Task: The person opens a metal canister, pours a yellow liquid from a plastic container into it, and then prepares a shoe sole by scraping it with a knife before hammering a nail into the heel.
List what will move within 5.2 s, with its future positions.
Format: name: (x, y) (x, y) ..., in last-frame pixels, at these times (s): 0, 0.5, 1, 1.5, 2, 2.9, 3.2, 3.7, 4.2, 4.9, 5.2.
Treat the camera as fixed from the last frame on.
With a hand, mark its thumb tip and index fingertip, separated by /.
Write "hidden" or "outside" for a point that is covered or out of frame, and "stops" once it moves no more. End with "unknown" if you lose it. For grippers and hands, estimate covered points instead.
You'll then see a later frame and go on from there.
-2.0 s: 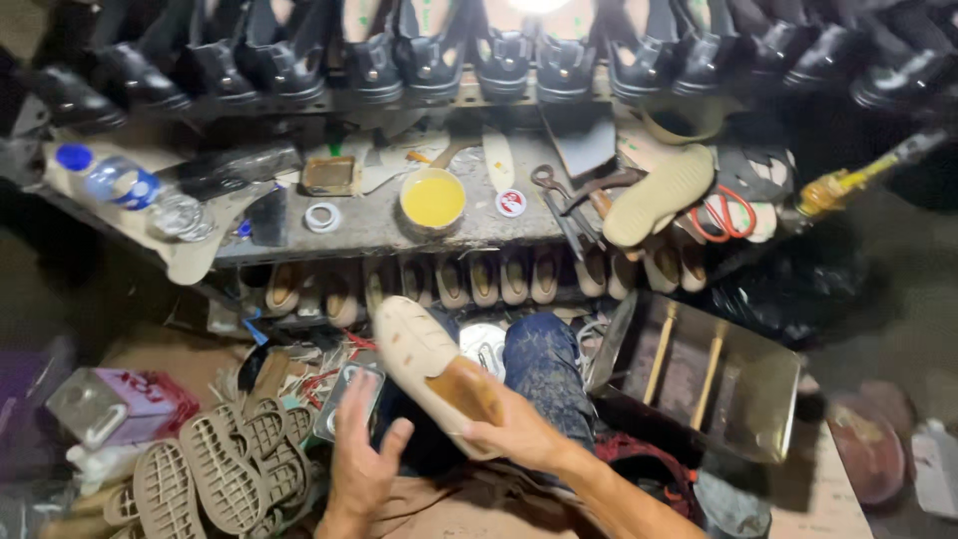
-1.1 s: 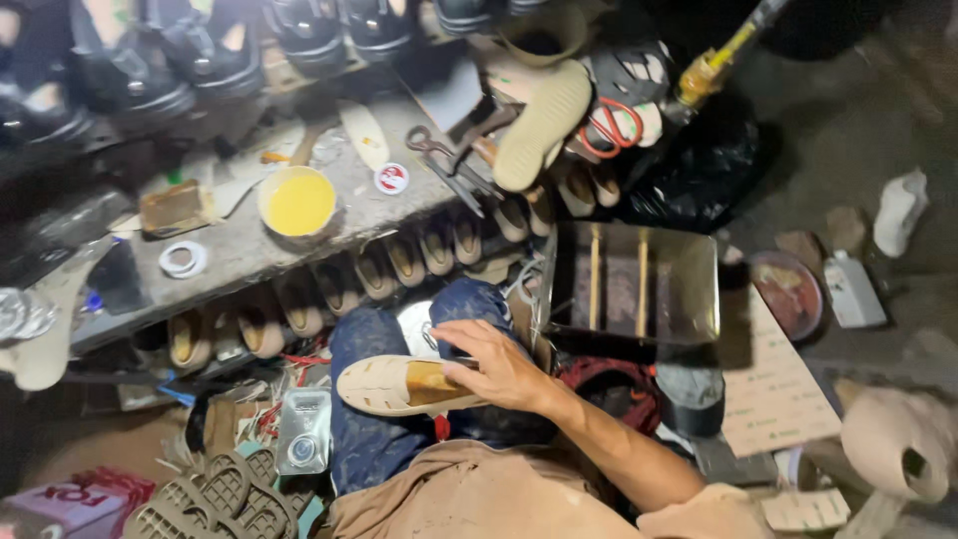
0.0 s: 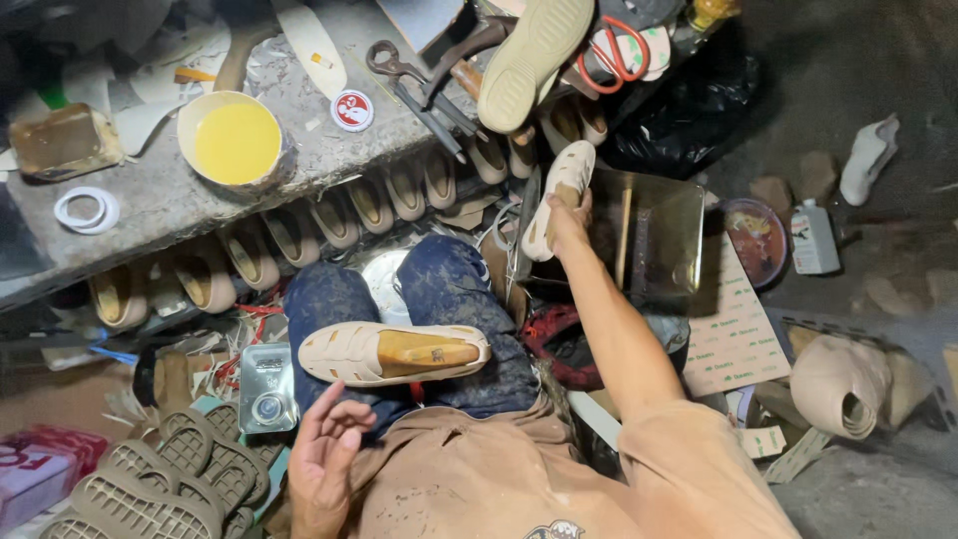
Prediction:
beige rubber sole: (534, 57) (534, 57) (538, 39) outside outside (486, 86) stops
beige rubber sole: hidden hidden hidden (539, 44) (539, 44) (358, 361) (325, 427) (337, 444) (296, 454) (328, 409) (338, 407)
flat steel knife: hidden hidden hidden hidden hidden (535, 73) (535, 73) (535, 73) (535, 73) (527, 46) (554, 48)
left hand: (358, 443)/(344, 393) (331, 444)/(319, 407) (326, 438)/(315, 404) (326, 431)/(315, 401) (326, 432)/(316, 405) (371, 430)/(230, 369) (223, 445)/(333, 371) (241, 462)/(324, 378) (205, 435)/(274, 360) (226, 383)/(299, 315) (229, 383)/(295, 315)
right hand: (548, 197)/(594, 189) (541, 189)/(600, 193) (479, 116)/(543, 56) (608, 82)/(645, 31) (577, 104)/(577, 36) (357, 482)/(337, 422) (394, 350)/(373, 316) (394, 357)/(373, 324) (506, 133)/(509, 101) (560, 72)/(566, 66) (595, 80)/(592, 67)

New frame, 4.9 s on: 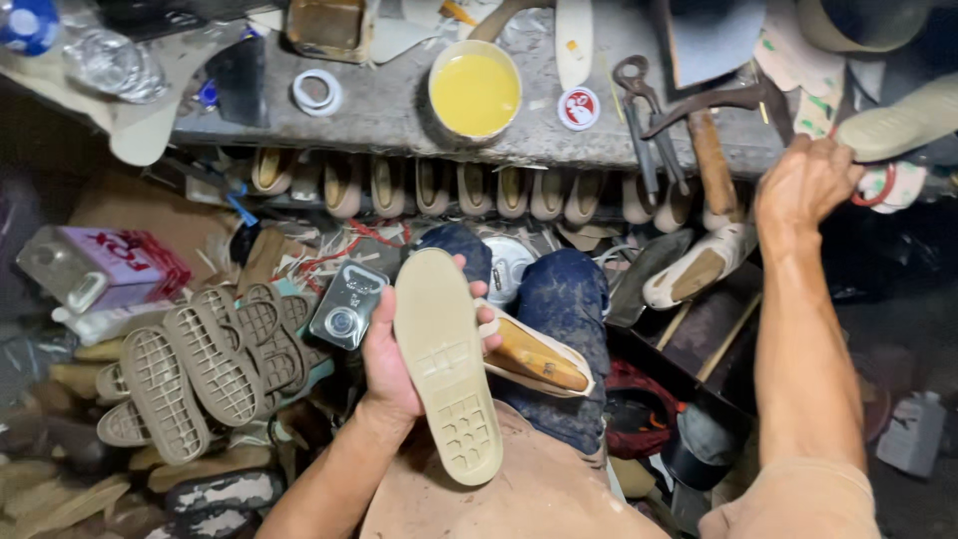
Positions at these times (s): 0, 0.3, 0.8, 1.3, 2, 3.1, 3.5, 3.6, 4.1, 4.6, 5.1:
beige rubber sole: (448, 365) (454, 368) (477, 377) (466, 399) (464, 409) (456, 404) (481, 403) (485, 420) (401, 431) (437, 394) (363, 392)
flat steel knife: (780, 117) (810, 133) (486, 341) (440, 365) (432, 371) (450, 369) (421, 370) (382, 358) (613, 285) (527, 365) (718, 256)
left hand: (388, 300)/(463, 270) (397, 305)/(467, 270) (406, 340)/(460, 279) (386, 366)/(438, 295) (388, 382)/(442, 308) (368, 375)/(427, 304) (426, 358)/(479, 322) (442, 362)/(487, 329) (265, 477)/(337, 328) (386, 365)/(419, 274) (253, 399)/(353, 279)
right hand: (795, 156)/(804, 153) (832, 182)/(834, 168) (532, 398)/(534, 351) (500, 411)/(497, 369) (499, 410)/(494, 375) (514, 404)/(517, 359) (471, 348)/(470, 339) (461, 335)/(457, 329) (606, 294)/(588, 308) (559, 386)/(580, 342) (698, 295)/(734, 261)

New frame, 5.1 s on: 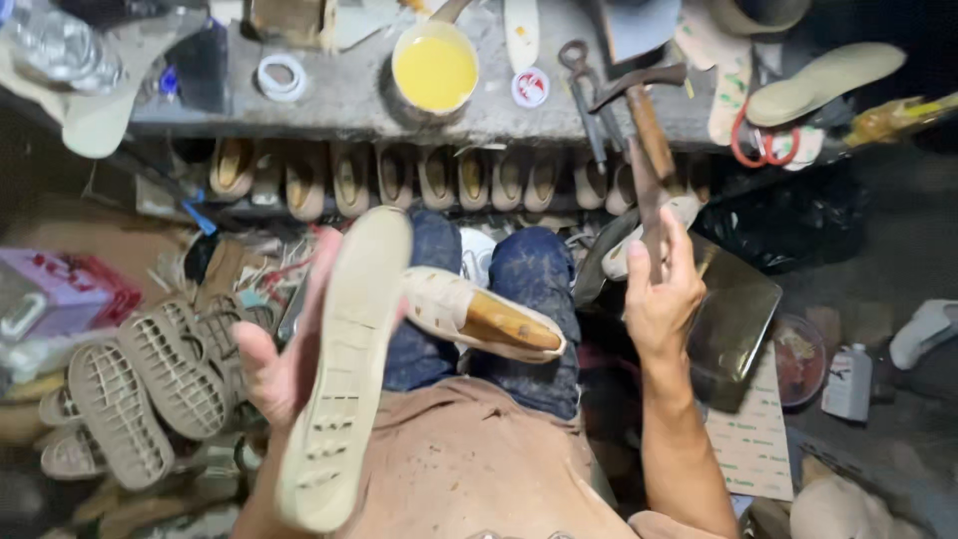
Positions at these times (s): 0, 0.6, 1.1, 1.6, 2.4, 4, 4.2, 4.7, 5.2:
cream loafer on a wooden last: (479, 314) (479, 314) (467, 319) (448, 352) (470, 361) (489, 342) (492, 328) (485, 304) hidden
beige rubber sole: (344, 368) (361, 342) (370, 343) (381, 331) (421, 361) (434, 321) (444, 324) (431, 297) (456, 291)
flat steel knife: (647, 202) (687, 100) (674, 113) stops
left hand: (237, 375)/(324, 262) (299, 340)/(363, 288) (304, 331)/(369, 273) (401, 367)/(379, 257) (465, 405)/(417, 281) (471, 359)/(460, 246) (471, 345)/(451, 248) (494, 349)/(496, 282) (485, 303)/(533, 285)
right hand: (639, 256)/(664, 223) (681, 140)/(710, 108) (500, 360)/(493, 301) (501, 418)/(517, 354) (516, 432)/(538, 369) outside/(553, 426) (560, 426)/(527, 360) (543, 403)/(497, 338) (599, 183)/(586, 189)

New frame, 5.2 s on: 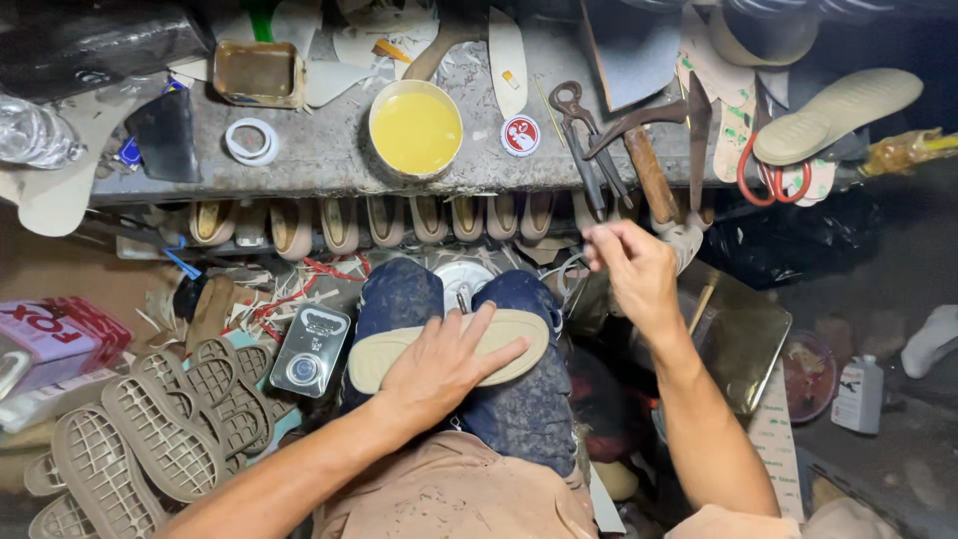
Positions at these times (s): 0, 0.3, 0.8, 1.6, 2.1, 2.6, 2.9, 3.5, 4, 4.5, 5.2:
beige rubber sole: (448, 352) (455, 343) (454, 339) (459, 347) (460, 346) (455, 343) (453, 343) (458, 342) stops
wooden-handled hammer: (645, 162) (645, 162) (645, 162) (645, 162) (645, 162) (645, 162) (645, 162) (645, 162) (645, 155) (647, 387) (635, 370)
small nail: hidden hidden hidden (534, 348) (530, 345) (522, 336) (519, 334) (531, 338) stops
left hand: (479, 362)/(529, 347) (486, 355)/(533, 335) (485, 353)/(531, 332) (488, 352)/(521, 324) (489, 351)/(521, 321) (486, 347)/(520, 317) (482, 348)/(517, 316) (482, 349)/(519, 318) stops
right hand: (601, 237)/(587, 243) (510, 172)/(510, 168) (509, 170)/(514, 176) (541, 353)/(547, 366) (539, 351)/(543, 362) (535, 343)/(527, 346) (531, 341)/(524, 343) (629, 244)/(618, 243) (646, 183)/(659, 162) (629, 407)/(602, 422) (620, 387)/(593, 407)

